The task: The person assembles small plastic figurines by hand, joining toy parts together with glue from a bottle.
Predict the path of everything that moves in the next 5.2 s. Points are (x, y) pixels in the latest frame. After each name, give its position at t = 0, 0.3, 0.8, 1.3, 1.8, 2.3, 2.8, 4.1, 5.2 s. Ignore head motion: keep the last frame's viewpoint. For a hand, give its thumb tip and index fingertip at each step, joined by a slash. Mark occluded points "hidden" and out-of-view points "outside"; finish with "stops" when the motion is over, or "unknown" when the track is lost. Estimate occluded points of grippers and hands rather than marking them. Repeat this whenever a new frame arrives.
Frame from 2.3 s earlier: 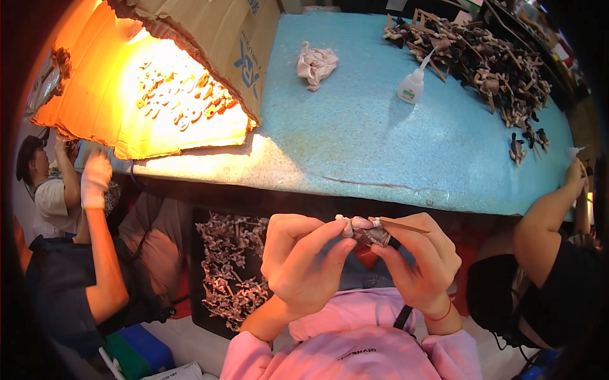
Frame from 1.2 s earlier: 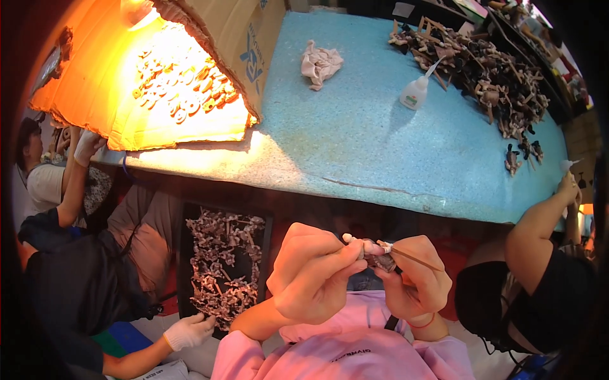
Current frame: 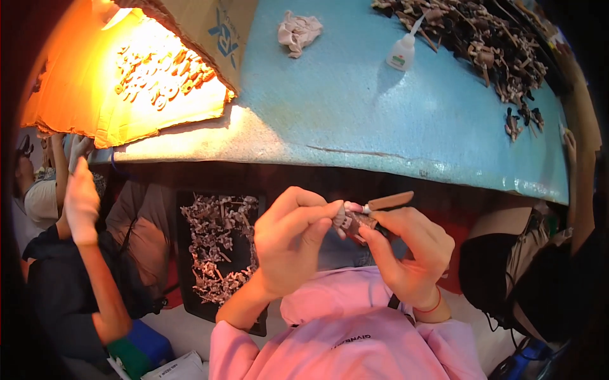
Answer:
brown toy figurine with sword: (354, 220) (360, 213) (364, 214) (364, 219) (369, 213) (390, 213) (405, 210) (409, 208) (423, 209)
left hand: (332, 221)/(337, 205) (332, 222)/(337, 200) (361, 229)/(372, 191) (366, 239)/(365, 193) (364, 223)/(366, 188) (395, 228)/(385, 190) (411, 223)/(400, 186) (420, 224)/(404, 183) (427, 219)/(425, 182)
right hand: (367, 230)/(380, 217) (369, 221)/(378, 205) (374, 218)/(388, 190) (369, 240)/(397, 143) (382, 229)/(388, 146) (397, 225)/(393, 174) (407, 223)/(410, 168) (415, 218)/(417, 164) (430, 220)/(431, 163)

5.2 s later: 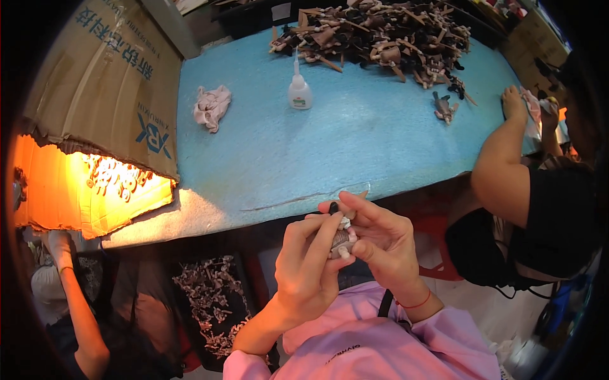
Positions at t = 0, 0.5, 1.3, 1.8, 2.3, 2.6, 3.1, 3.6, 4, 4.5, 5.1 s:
brown toy figurine with sword: (342, 239) (315, 228) (328, 230) (332, 240) (330, 251) (331, 253) (329, 249) (342, 196) (269, 8) outside hidden
left hand: (349, 247)/(336, 215) (280, 232)/(323, 215) (287, 214)/(332, 214) (286, 219)/(335, 228) (291, 238)/(332, 242) (294, 245)/(331, 246) (302, 267)/(338, 233) (290, 231)/(295, 195) (301, 257)/(311, 238) (297, 257)/(307, 241) (324, 275)/(336, 261)
right hand: (350, 248)/(339, 194) (352, 246)/(371, 172) (333, 253)/(345, 218) (335, 272)/(354, 232) (340, 270)/(349, 235) (339, 271)/(348, 238) (347, 246)/(343, 228) (362, 207)/(356, 183) (279, 2)/(279, 6) outside (336, 43)/(316, 25)

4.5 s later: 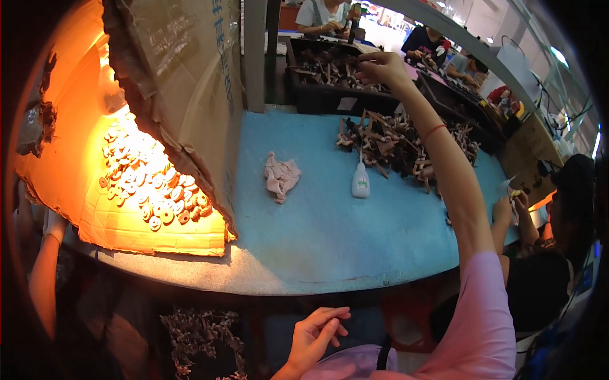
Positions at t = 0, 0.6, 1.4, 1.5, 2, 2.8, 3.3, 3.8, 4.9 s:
brown toy figurine with sword: hidden hidden (402, 193) (404, 205) (361, 288) (306, 299) (310, 310) (309, 315) (309, 316)
white glue bottle with long nozzle: (361, 182) (361, 182) (361, 182) (361, 182) (361, 182) (383, 228) (402, 306) (409, 329) (403, 334)
left hand: (336, 323)/(346, 311) (356, 338)/(366, 327) (359, 333)/(368, 321) (360, 322)/(365, 308) (352, 291)/(356, 282) (312, 307)/(309, 295) (310, 311)/(304, 303) (312, 315)/(300, 310) (309, 318)/(299, 312)
right hand: (362, 65)/(360, 56) (387, 151)/(379, 132) (406, 205)/(404, 186) (408, 215)/(407, 194) (396, 248)/(387, 228) (387, 228)/(385, 220) (402, 312)/(399, 297) (382, 350)/(405, 317) (377, 366)/(395, 328)

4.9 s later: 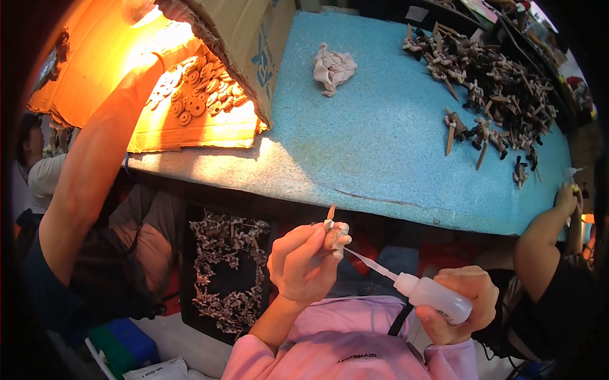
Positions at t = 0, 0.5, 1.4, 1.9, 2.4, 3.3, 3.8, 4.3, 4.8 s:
brown toy figurine with sword: (334, 237) (331, 241) (332, 251) (332, 252) (330, 253) (330, 252) stops
left hand: (334, 242)/(322, 229) (332, 242)/(319, 231) (340, 245)/(322, 238) (342, 248)/(325, 239) stops
right hand: (392, 330)/(432, 288) (401, 324)/(441, 285) (407, 316)/(446, 285) (403, 318)/(443, 287) (397, 333)/(439, 288) (406, 322)/(437, 291) (397, 324)/(425, 297) (393, 339)/(433, 288) (397, 309)/(438, 279)

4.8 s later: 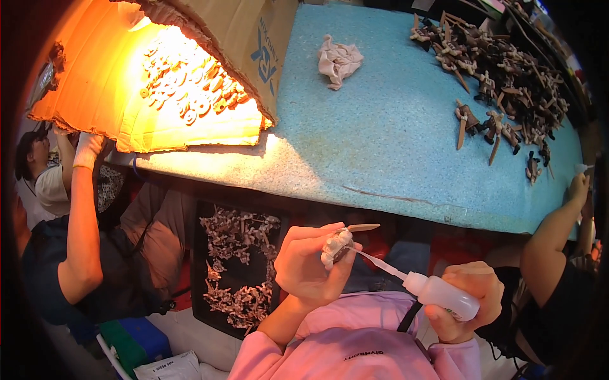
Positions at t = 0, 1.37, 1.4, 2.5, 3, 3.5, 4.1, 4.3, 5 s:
brown toy figurine with sword: (336, 246) (260, 257) (258, 258) (229, 276) (228, 274) (231, 278) (277, 274) (300, 266) (351, 233)
white glue bottle with long nozzle: (445, 296) (389, 78) stops
flat gray-brown ring-shaped toy part: hidden hidden hidden hidden hidden hidden (408, 147) (410, 161) (410, 233)
left hand: (350, 250)/(333, 236) (269, 266)/(256, 257) (268, 266)/(256, 257) (240, 284)/(225, 273) (236, 281)/(225, 273) (242, 285)/(228, 273) (294, 280)/(278, 272) (316, 274)/(298, 266) (355, 232)/(342, 224)
right hand: (404, 310)/(447, 281) (323, 140)/(302, 128) (284, 146)/(267, 142) (216, 34)/(222, 32) (193, 65)/(195, 59) (197, 41)/(195, 33) (417, 155)/(410, 138) (436, 152)/(428, 130) (415, 234)/(412, 222)

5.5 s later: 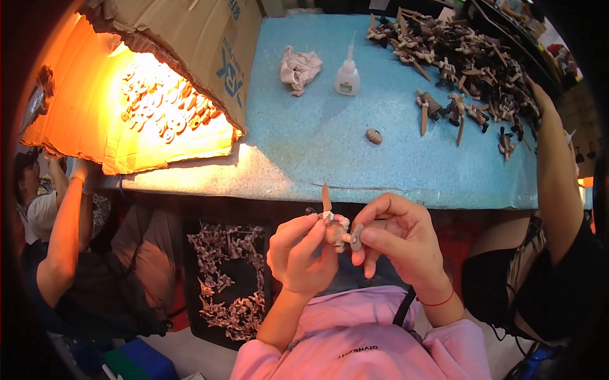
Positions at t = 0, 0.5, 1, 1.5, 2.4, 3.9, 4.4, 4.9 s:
brown toy figurine with sword: (334, 231) (338, 233) (340, 224) (347, 228) (371, 243) (366, 244) (366, 241) (344, 231)
flat gray-brown ring-shaped toy part: (357, 237) (349, 238) (348, 231) (355, 238) (375, 254) hidden hidden (349, 246)
left hand: (330, 226)/(323, 223) (334, 228)/(325, 224) (333, 225)/(323, 211) (345, 246)/(333, 209) (363, 258)/(366, 223) (358, 258)/(360, 227) (355, 263)/(365, 225) (342, 250)/(328, 196)
right hand: (366, 233)/(357, 223) (360, 234)/(360, 228) (358, 233)/(360, 224) (363, 242)/(369, 233) (395, 253)/(375, 212) (386, 259)/(363, 198) (384, 249)/(369, 180) (394, 231)/(394, 178)

